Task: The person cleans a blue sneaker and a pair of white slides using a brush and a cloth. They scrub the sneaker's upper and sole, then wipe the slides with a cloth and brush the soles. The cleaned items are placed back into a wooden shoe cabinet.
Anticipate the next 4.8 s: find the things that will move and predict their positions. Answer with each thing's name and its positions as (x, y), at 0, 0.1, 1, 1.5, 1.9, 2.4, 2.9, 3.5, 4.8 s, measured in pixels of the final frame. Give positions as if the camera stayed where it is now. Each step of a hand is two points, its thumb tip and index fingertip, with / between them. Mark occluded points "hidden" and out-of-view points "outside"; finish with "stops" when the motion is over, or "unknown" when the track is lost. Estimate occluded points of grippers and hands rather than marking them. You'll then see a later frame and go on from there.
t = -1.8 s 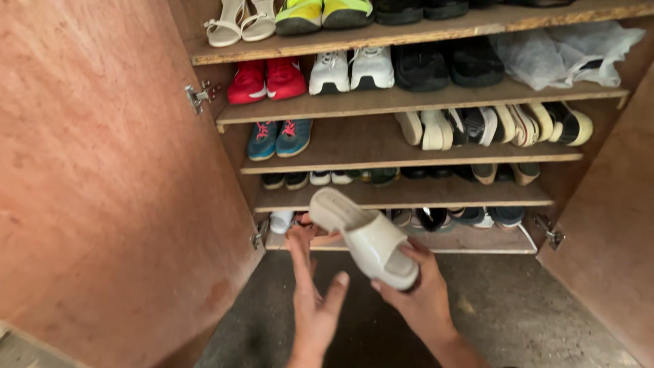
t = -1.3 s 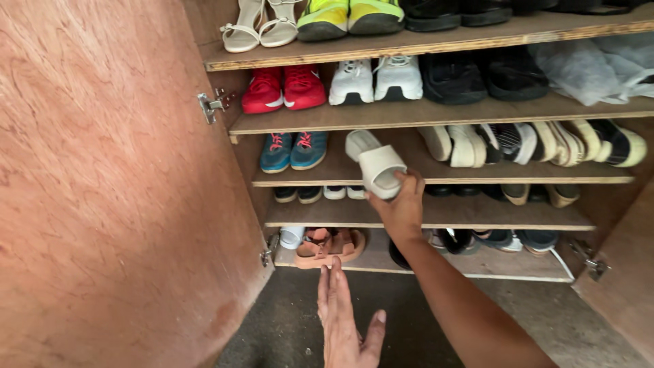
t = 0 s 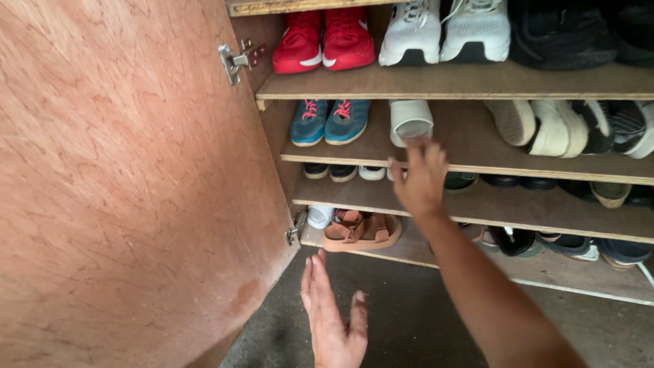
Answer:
white platform slide: (320, 216) (320, 216) (320, 216) (320, 216) (324, 211) (330, 232) (383, 283) (472, 344) outside
brown strapped sandal: (361, 231) (361, 231) (390, 225) stops
left hand: (357, 297)/(314, 256) (354, 296)/(310, 256) (345, 298)/(307, 257) (347, 295)/(308, 257) (343, 293)/(303, 255) (337, 289)/(291, 250) (348, 271)/(301, 244) (412, 313)/(389, 264) outside
right hand: (390, 164)/(405, 141) (380, 198)/(382, 182) (355, 241)/(351, 235) (316, 225)/(320, 213) (324, 222)/(336, 206) (338, 267)/(349, 237) (401, 355)/(420, 304) outside outside

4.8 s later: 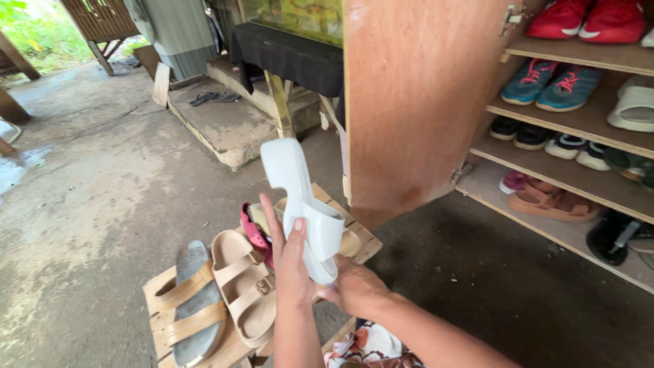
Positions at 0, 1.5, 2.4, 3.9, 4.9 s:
white platform slide: (304, 210) (469, 225) (471, 239) (509, 240) (485, 258)
purple hand brush: (262, 218) (558, 243) (547, 204) (584, 217) (587, 216)
left hand: (300, 222)/(265, 198) (465, 241)/(424, 185) (470, 254)/(431, 190) (497, 271)/(468, 202) (472, 270)/(459, 208)
right hand: (324, 291)/(328, 266) (561, 318)/(573, 294) (550, 272)/(558, 255) (571, 296)/(578, 281) (591, 291)/(567, 272)

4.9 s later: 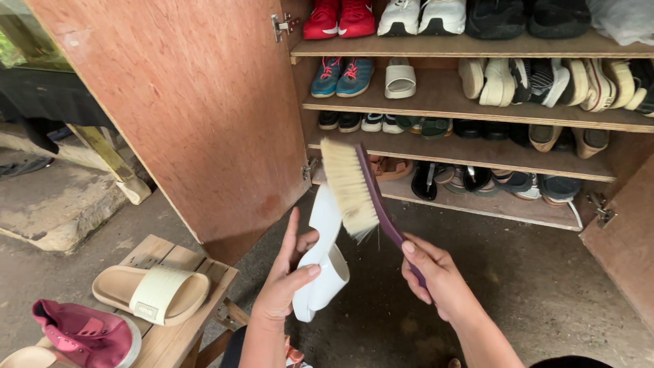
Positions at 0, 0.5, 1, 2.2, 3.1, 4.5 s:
white platform slide: (322, 254) (307, 258) (322, 270) (323, 261) (331, 281) (278, 254)
purple hand brush: (360, 191) (335, 231) (361, 202) (389, 253) (358, 200) (359, 236)
left hand: (315, 270)/(296, 214) (312, 249)/(263, 216) (329, 272)/(298, 216) (323, 274)/(295, 213) (305, 244)/(296, 215) (221, 234)/(236, 215)
right hand: (408, 244)/(394, 234) (388, 280)/(375, 269) (398, 254)/(401, 230) (424, 285)/(424, 259) (393, 252)/(395, 227) (398, 280)/(399, 251)

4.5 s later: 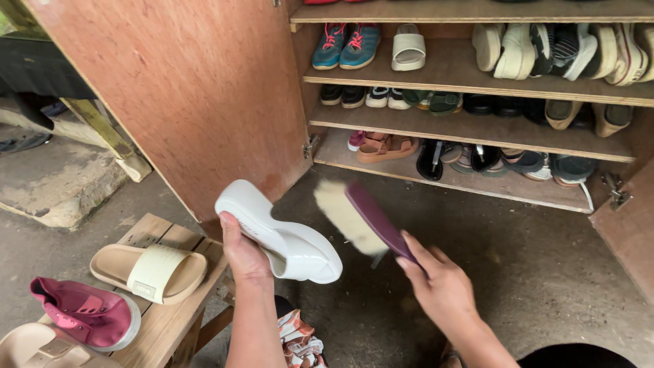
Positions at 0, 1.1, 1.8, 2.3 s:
white platform slide: (280, 235) (354, 236) (359, 245) (338, 242)
purple hand brush: (363, 218) (427, 185) (423, 189) (407, 226)
left hand: (221, 214)/(236, 196) (277, 210)/(262, 195) (350, 259)/(334, 202) (338, 252)/(303, 195)
right hand: (402, 263)/(405, 234) (398, 260)/(405, 241) (445, 238)/(446, 233) (443, 254)/(449, 249)

